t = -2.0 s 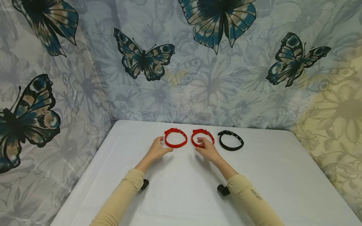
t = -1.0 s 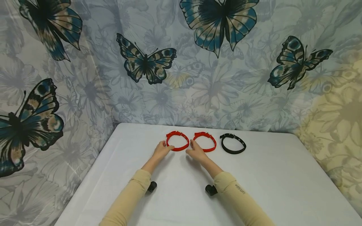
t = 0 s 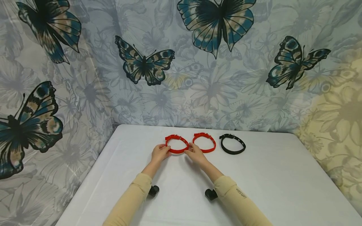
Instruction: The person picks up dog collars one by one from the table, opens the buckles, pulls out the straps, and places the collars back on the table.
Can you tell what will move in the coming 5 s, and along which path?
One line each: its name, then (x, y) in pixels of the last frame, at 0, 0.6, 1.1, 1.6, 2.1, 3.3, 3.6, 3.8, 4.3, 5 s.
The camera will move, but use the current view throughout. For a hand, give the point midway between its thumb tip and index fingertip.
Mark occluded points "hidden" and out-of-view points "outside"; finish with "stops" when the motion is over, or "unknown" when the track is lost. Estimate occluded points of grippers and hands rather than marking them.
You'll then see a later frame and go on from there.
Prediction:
red dog collar: (177, 144) (177, 147) (180, 146) (184, 148) (189, 153) (193, 172) (193, 173) stops
left hand: (172, 146) (174, 149) (176, 150) (181, 154) (184, 160) (186, 177) stops
right hand: (192, 147) (193, 148) (197, 149) (201, 153) (204, 158) (207, 179) (207, 181) (207, 181) (208, 179) (210, 182)

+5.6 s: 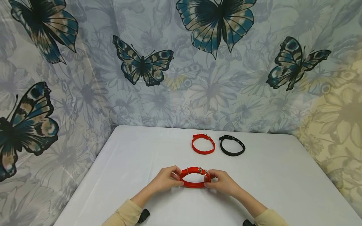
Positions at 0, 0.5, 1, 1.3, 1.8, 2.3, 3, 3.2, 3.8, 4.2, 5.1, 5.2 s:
right hand: (210, 183) (210, 183) (210, 183) (210, 184) (210, 183) (210, 183) (211, 183) (210, 182) (210, 178) (210, 178) (209, 176) (208, 175)

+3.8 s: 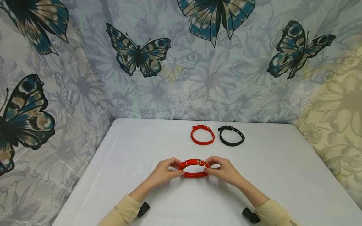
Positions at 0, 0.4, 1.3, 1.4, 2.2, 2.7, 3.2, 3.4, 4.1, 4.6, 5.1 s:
left hand: (188, 170) (189, 169) (190, 167) (189, 167) (192, 166) (192, 166) (193, 167) (194, 166) stops
right hand: (209, 169) (209, 169) (208, 167) (208, 166) (207, 166) (206, 165) (205, 166) (206, 166) (204, 166) (198, 166) (198, 166)

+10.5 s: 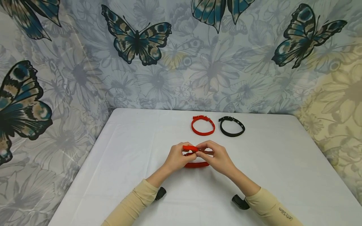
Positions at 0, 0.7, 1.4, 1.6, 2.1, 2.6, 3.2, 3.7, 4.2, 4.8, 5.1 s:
left hand: (201, 154) (200, 153) (195, 148) (194, 148) (195, 153) stops

